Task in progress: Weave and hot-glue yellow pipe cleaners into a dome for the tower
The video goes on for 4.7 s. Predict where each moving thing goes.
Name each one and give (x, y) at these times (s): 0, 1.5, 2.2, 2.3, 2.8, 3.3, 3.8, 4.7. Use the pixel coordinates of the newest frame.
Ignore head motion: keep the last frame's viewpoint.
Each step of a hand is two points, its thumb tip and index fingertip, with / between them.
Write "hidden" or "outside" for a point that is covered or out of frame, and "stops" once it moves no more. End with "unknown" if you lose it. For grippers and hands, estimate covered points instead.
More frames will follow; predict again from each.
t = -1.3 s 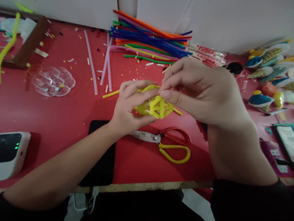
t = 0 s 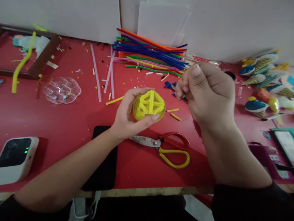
yellow pipe cleaner tower: (150, 106) (154, 115) (155, 115) (155, 114) (157, 116) (157, 116) (156, 115) (152, 112)
left hand: (159, 118)/(150, 97) (149, 109)/(147, 107) (142, 105)/(142, 116) (143, 106)/(141, 117) (150, 111)/(147, 118) (149, 112)/(146, 118) (145, 105)/(142, 113) (158, 125)/(152, 100)
right hand: (186, 68)/(179, 94) (160, 120)/(161, 112) (163, 124)/(164, 115) (169, 120)/(168, 112) (167, 110)/(165, 113) (165, 111)/(165, 114) (168, 110)/(166, 113) (214, 92)/(213, 93)

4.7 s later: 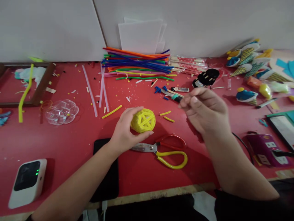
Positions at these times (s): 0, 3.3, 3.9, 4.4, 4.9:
blue hot glue gun: hidden (194, 132) (183, 134) stops
left hand: (152, 132)/(143, 110) (150, 129)/(147, 113) (149, 129)/(150, 113) stops
right hand: (191, 100)/(193, 98) (180, 136)/(177, 131) (178, 140)/(174, 132) (180, 140)/(176, 133) (180, 140)/(176, 134)

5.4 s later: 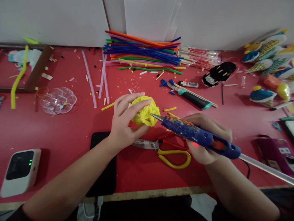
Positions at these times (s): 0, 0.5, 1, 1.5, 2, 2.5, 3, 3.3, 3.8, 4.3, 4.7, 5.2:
yellow pipe cleaner tower: (146, 111) (145, 111) (145, 111) (141, 108) (141, 107) (141, 107) (135, 104) (139, 106) (139, 108) (141, 110) stops
blue hot glue gun: (195, 134) (195, 133) (196, 133) (201, 132) (200, 132) (200, 132) (200, 115) (207, 127) stops
short yellow pipe cleaner piece: (173, 115) (173, 115) (173, 115) (173, 115) (173, 115) (173, 115) (173, 115) (173, 115) (173, 113) (178, 96) (164, 81) hidden
left hand: (149, 122)/(152, 104) (150, 122)/(151, 103) (149, 121)/(151, 103) (147, 118)/(146, 99) (148, 118)/(146, 98) (147, 119)/(144, 98) (141, 111)/(134, 91) (143, 113)/(138, 93) (144, 115)/(143, 96) (148, 119)/(147, 99) stops
right hand: (187, 138)/(184, 131) (190, 137)/(186, 132) (189, 137)/(186, 131) (191, 136)/(188, 131) (190, 136)/(188, 131) (190, 136)/(188, 131) (210, 125)/(200, 114) (223, 125)/(211, 118) (176, 116)/(175, 117) (174, 99)/(181, 104) (158, 96)/(152, 73) (164, 91)/(176, 84)

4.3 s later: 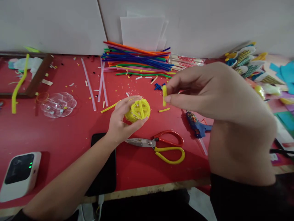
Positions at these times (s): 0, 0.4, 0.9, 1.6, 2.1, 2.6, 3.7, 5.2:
yellow pipe cleaner tower: (138, 110) (139, 111) (138, 111) (138, 111) (139, 112) (140, 114) (141, 115) (142, 119)
short yellow pipe cleaner piece: (164, 95) (155, 85) (164, 80) (165, 85) (151, 104) (150, 115) hidden hidden
left hand: (145, 119)/(143, 101) (145, 120)/(142, 101) (144, 119)/(142, 101) (145, 119)/(143, 101) (146, 121)/(143, 102) (148, 125)/(140, 105) (149, 128)/(142, 107) (147, 133)/(142, 110)
right hand: (165, 99)/(170, 103) (151, 98)/(146, 79) (156, 93)/(165, 87) (156, 93)/(166, 89) (151, 105)/(154, 108) (148, 112)/(152, 114) (147, 119)/(147, 105) (146, 126)/(136, 114)

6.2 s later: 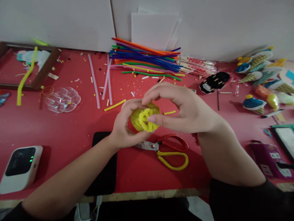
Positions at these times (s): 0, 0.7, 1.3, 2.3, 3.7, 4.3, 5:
yellow pipe cleaner tower: (145, 118) (145, 118) (141, 111) (146, 117) (152, 118) (150, 115) (150, 115)
blue hot glue gun: (203, 137) (203, 137) (203, 137) hidden (204, 143) stops
left hand: (152, 133)/(146, 110) (152, 133)/(145, 110) (147, 115)/(139, 100) (159, 135)/(142, 104) (159, 126)/(155, 109) (155, 125)/(147, 104) (156, 126)/(148, 104)
right hand: (148, 120)/(144, 111) (148, 122)/(143, 110) (213, 120)/(220, 124) unknown

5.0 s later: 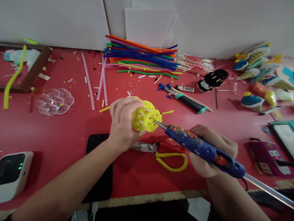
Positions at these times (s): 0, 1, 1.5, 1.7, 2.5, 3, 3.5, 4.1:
yellow pipe cleaner tower: (147, 117) (143, 114) (143, 114) (141, 112) (143, 115) (146, 121) stops
blue hot glue gun: (201, 149) (199, 147) (198, 146) (194, 144) (216, 140) (216, 140) (216, 140) hidden
short yellow pipe cleaner piece: (168, 112) (168, 112) (168, 112) (168, 112) (168, 112) (170, 93) (156, 105) (157, 100)
left hand: (153, 128)/(144, 105) (152, 123)/(140, 103) (152, 124)/(140, 103) (149, 122)/(136, 101) (153, 134)/(135, 100) (127, 112)/(128, 100) (154, 112)/(155, 109) (155, 105)/(156, 104)
right hand: (192, 147)/(189, 143) (191, 147)/(188, 143) (190, 147)/(189, 143) (190, 146)/(189, 139) (185, 114)/(179, 113) (174, 101)/(170, 101) (166, 104)/(156, 109) (167, 100)/(157, 105)

